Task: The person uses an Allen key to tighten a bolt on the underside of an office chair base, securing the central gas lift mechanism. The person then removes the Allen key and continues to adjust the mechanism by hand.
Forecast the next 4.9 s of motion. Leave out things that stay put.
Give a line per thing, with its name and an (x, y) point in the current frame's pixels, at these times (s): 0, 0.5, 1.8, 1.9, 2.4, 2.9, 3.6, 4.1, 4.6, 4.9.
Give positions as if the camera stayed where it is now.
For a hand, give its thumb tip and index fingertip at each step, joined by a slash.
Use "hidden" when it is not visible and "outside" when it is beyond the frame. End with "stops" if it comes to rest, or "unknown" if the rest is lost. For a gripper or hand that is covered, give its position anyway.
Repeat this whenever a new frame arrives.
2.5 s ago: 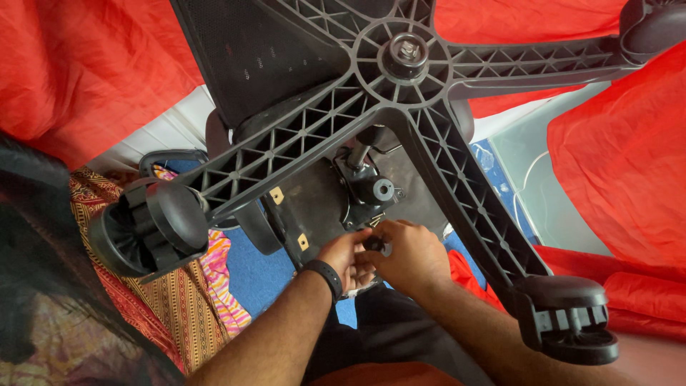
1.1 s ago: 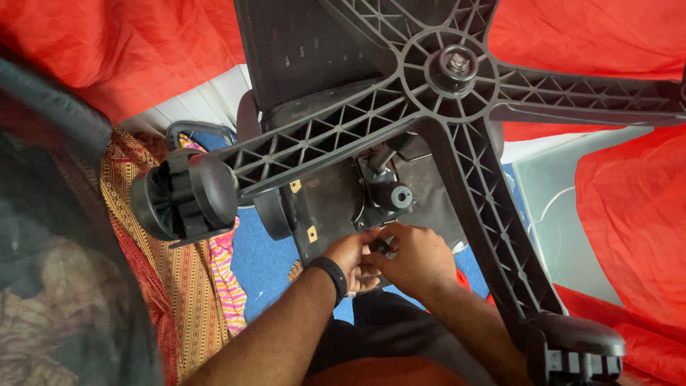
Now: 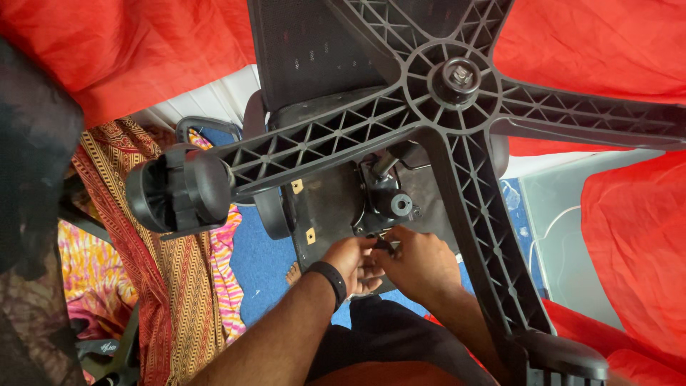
right hand: (372, 256)/(388, 244) (371, 256)/(388, 244) (375, 256)/(383, 229) (370, 256)/(386, 230) (372, 257)/(382, 236) (377, 253)/(384, 236) (376, 253)/(385, 236) (371, 255)/(389, 237) (378, 257)/(380, 237) (372, 254)/(389, 235)

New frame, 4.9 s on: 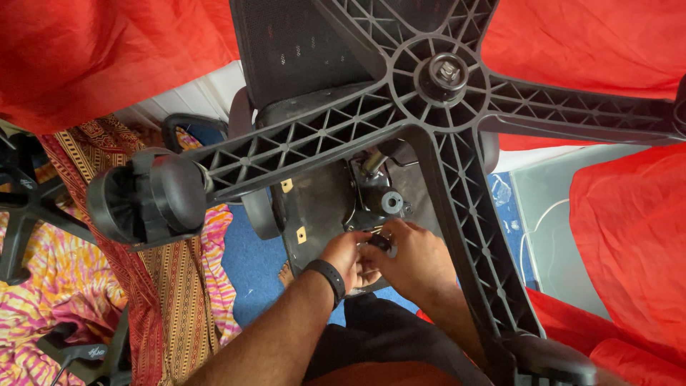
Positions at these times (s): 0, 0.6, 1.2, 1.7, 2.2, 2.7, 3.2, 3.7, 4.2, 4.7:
left hand: (368, 233)/(377, 243) (371, 230)/(379, 239) (375, 224)/(380, 237) (376, 227)/(383, 236) (383, 227)/(393, 237) (376, 228)/(385, 237) (373, 229)/(381, 239) (375, 229)/(382, 240) (376, 224)/(381, 239) (376, 231)/(382, 244)
right hand: (368, 252)/(385, 232) (366, 254)/(381, 232) (375, 253)/(381, 230) (371, 257)/(385, 237) (373, 260)/(388, 239) (381, 259)/(388, 241) (374, 257)/(391, 239) (375, 258)/(386, 233) (383, 256)/(384, 233) (372, 256)/(385, 240)

